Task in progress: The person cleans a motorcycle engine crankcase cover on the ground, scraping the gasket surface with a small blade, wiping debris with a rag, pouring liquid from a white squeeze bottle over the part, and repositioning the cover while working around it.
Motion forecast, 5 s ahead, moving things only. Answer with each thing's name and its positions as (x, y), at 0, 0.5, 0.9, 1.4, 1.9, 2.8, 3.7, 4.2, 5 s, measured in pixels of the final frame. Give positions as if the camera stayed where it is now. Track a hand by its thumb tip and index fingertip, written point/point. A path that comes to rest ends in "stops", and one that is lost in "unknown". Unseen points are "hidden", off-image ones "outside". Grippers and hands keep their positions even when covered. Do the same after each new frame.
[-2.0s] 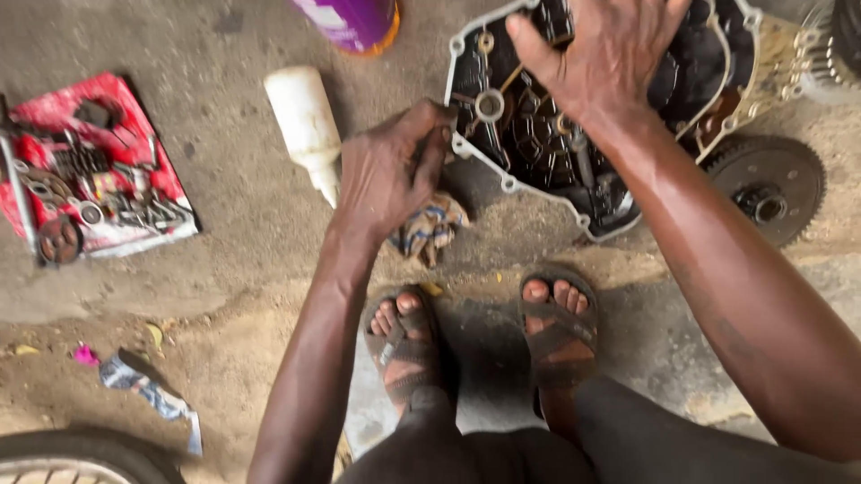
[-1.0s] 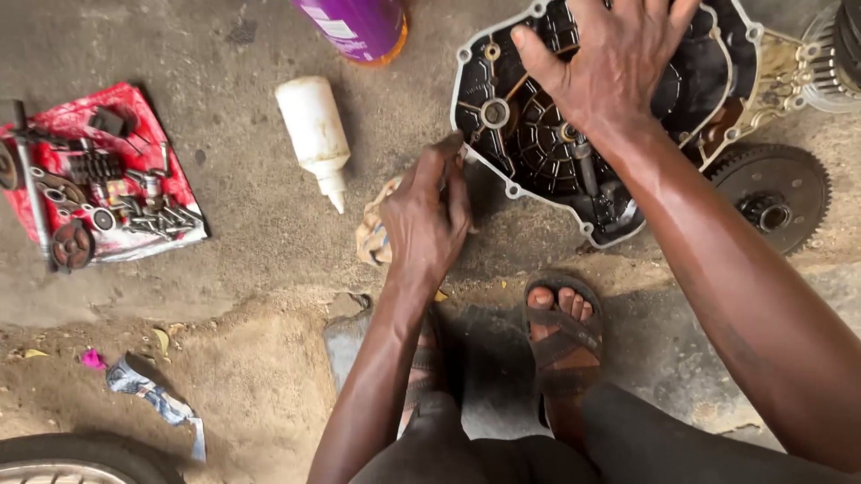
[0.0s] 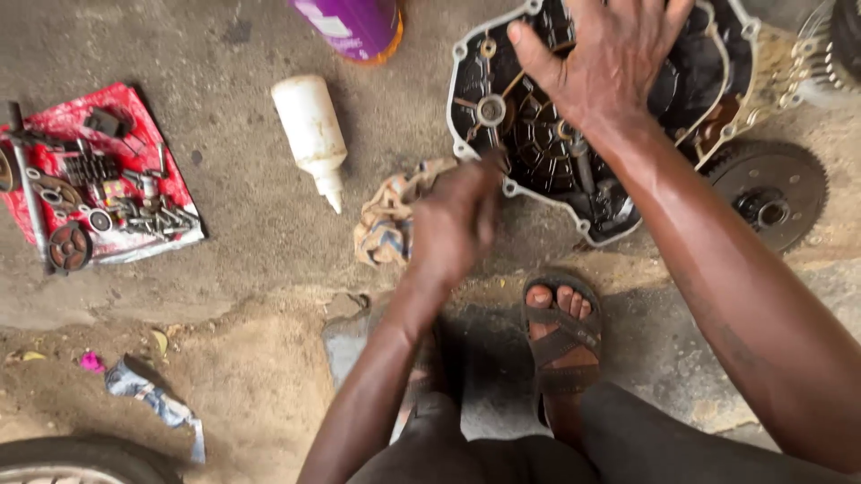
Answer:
black and silver crankcase cover: (605, 97) (608, 100) (608, 105) (606, 98) (606, 104) (615, 99) (586, 104) stops
small flat metal blade: hidden hidden hidden hidden hidden hidden (492, 289) (519, 178) (510, 187)
left hand: (475, 172)/(489, 149) (493, 185)/(495, 172) (467, 211)/(476, 203) (478, 203)/(483, 186) (482, 194)/(489, 184) (456, 185)/(463, 177) (488, 295)/(485, 257) (489, 187)/(480, 193) (486, 198)/(482, 201)
right hand: (526, 50)/outside (512, 44)/outside (519, 52)/outside (516, 49)/outside (515, 48)/outside (510, 51)/outside (518, 294)/(514, 284) (524, 177)/(542, 168) (528, 179)/(538, 177)

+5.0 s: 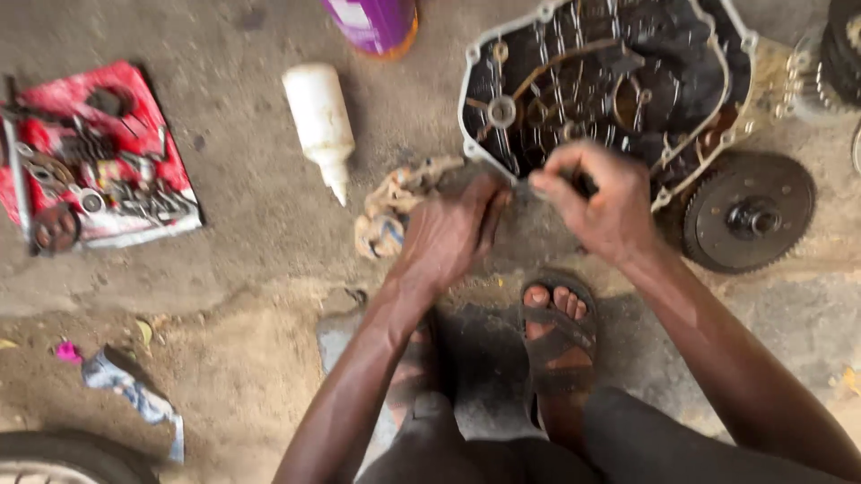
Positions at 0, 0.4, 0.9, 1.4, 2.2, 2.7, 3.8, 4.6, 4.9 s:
small flat metal blade: (522, 187) (519, 192) (528, 193) (529, 191) (524, 191) (522, 196) (522, 189) (525, 193) (518, 207)
right hand: (540, 180)/(549, 178) (539, 174)/(551, 172) (544, 192)/(552, 184) (550, 190)/(554, 185) (543, 195)/(548, 189) (540, 197)/(545, 192) (539, 189)/(542, 186) (541, 190)/(543, 186) (538, 198)/(542, 193)

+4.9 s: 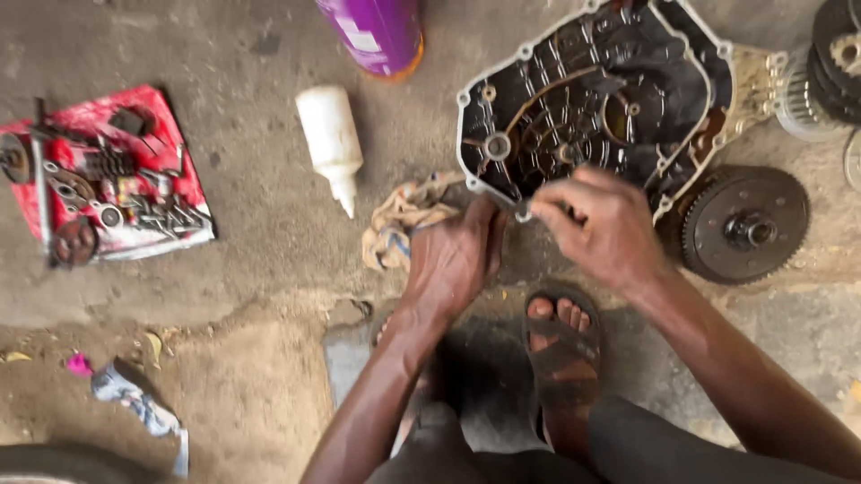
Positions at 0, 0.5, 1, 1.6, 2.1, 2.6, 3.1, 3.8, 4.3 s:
small flat metal blade: (519, 207) (522, 182) (531, 189) (533, 201) (532, 206) (529, 220) (549, 238) (672, 140) hidden
beige rag with blue stripes: (404, 221) (404, 221) (404, 221) (404, 221) (404, 221) (404, 221) (467, 266) (445, 166) (409, 209)
left hand: (504, 202)/(493, 195) (500, 216)/(490, 200) (513, 208)/(501, 208) (513, 204)/(499, 215) (510, 215)/(500, 212) (513, 216)/(500, 213) (446, 269)/(445, 241) (483, 234)/(495, 205) (401, 268)/(398, 206)
right hand: (539, 198)/(543, 194) (542, 195)/(545, 195) (548, 198)/(556, 196) (555, 203)/(559, 200) (549, 215)/(554, 207) (550, 215)/(555, 209) (573, 274)/(564, 260) (670, 173)/(678, 172) (620, 217)/(613, 208)

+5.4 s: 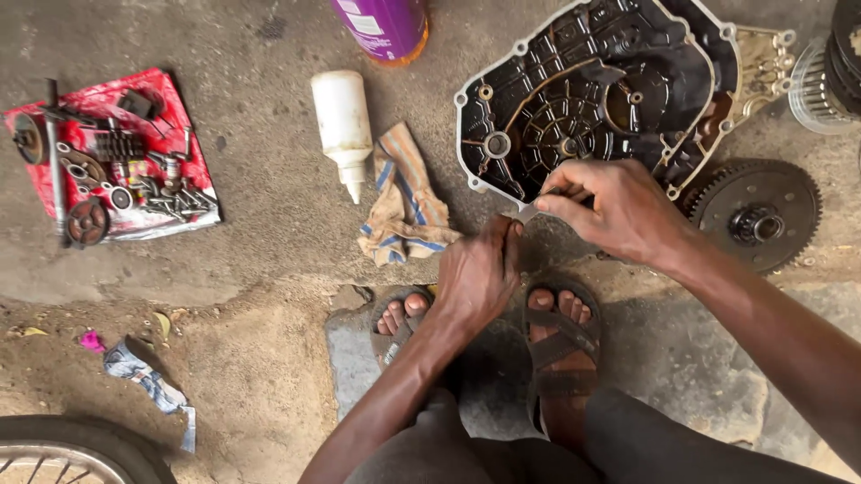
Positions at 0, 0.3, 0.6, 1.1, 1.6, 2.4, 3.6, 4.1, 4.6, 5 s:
small flat metal blade: (529, 212) (529, 214) (528, 217) (526, 217) (449, 144) (513, 175) (505, 211) (477, 184) (497, 195) (509, 180)
left hand: (510, 228)/(508, 240) (514, 229)/(510, 246) (515, 230)/(509, 243) (513, 238)/(508, 248) (449, 169)/(467, 185) (501, 182)/(500, 188) (490, 223)/(492, 214) (467, 229)/(473, 191) (480, 219)/(489, 213) (488, 194)/(498, 189)
right hand: (547, 202)/(551, 201) (550, 206)/(553, 203) (549, 209)/(551, 206) (549, 210)/(551, 209) (669, 86)/(720, 46) (566, 83)/outside unknown

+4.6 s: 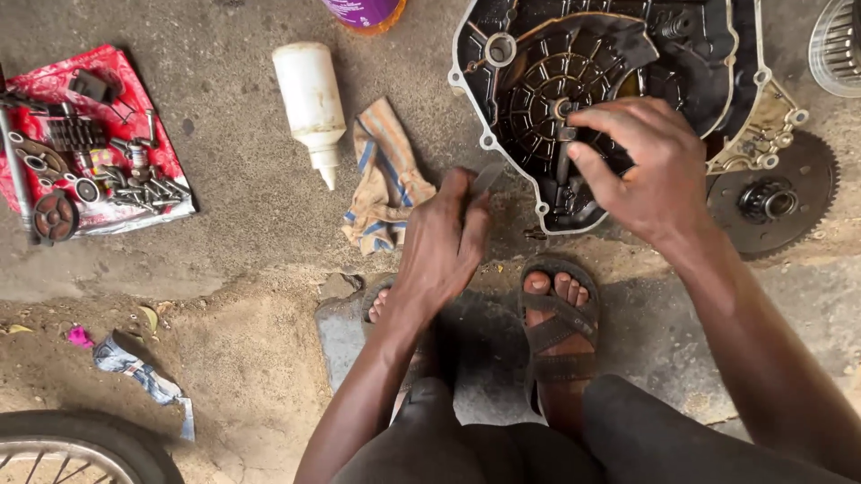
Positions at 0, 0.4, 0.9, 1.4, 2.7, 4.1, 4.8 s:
black and silver crankcase cover: (609, 89) (609, 95) (606, 97) (603, 97) (605, 98) (601, 117) (607, 114)
small flat metal blade: (484, 180) (497, 165) (498, 165) (502, 166) (505, 169) hidden hidden
left hand: (467, 207)/(477, 201) (474, 181)/(484, 175) (496, 176)/(491, 174) (503, 180)/(496, 170) (504, 182)/(493, 179) (510, 184)/(508, 198) (532, 233)/(515, 245)
right hand: (572, 148)/(577, 132) (560, 147)/(570, 125) (550, 170)/(565, 121) (544, 168)/(561, 118) (543, 168)/(562, 119) (546, 159)/(563, 121) (561, 145)/(566, 126)

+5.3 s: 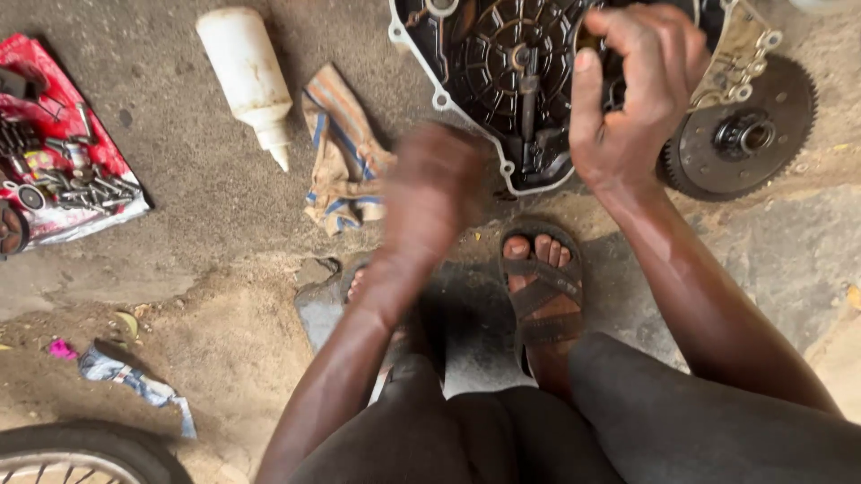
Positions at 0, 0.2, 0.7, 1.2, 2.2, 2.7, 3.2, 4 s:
black and silver crankcase cover: (565, 60) (568, 59) (566, 50) (576, 55) (573, 51) (565, 44) (555, 46) (558, 7)
left hand: (462, 162)/(464, 166) (470, 123)/(474, 118) (440, 142)/(453, 134) (439, 150)/(447, 150) (481, 175)/(493, 176) (480, 187)/(492, 184) (452, 163)/(462, 161) (397, 81)/(396, 69)
right hand: (581, 66)/(592, 38) (592, 65)/(603, 32) (593, 59)/(613, 14) (610, 57)/(633, 6) (612, 43)/(623, 0) (601, 48)/(613, 3) outside outside

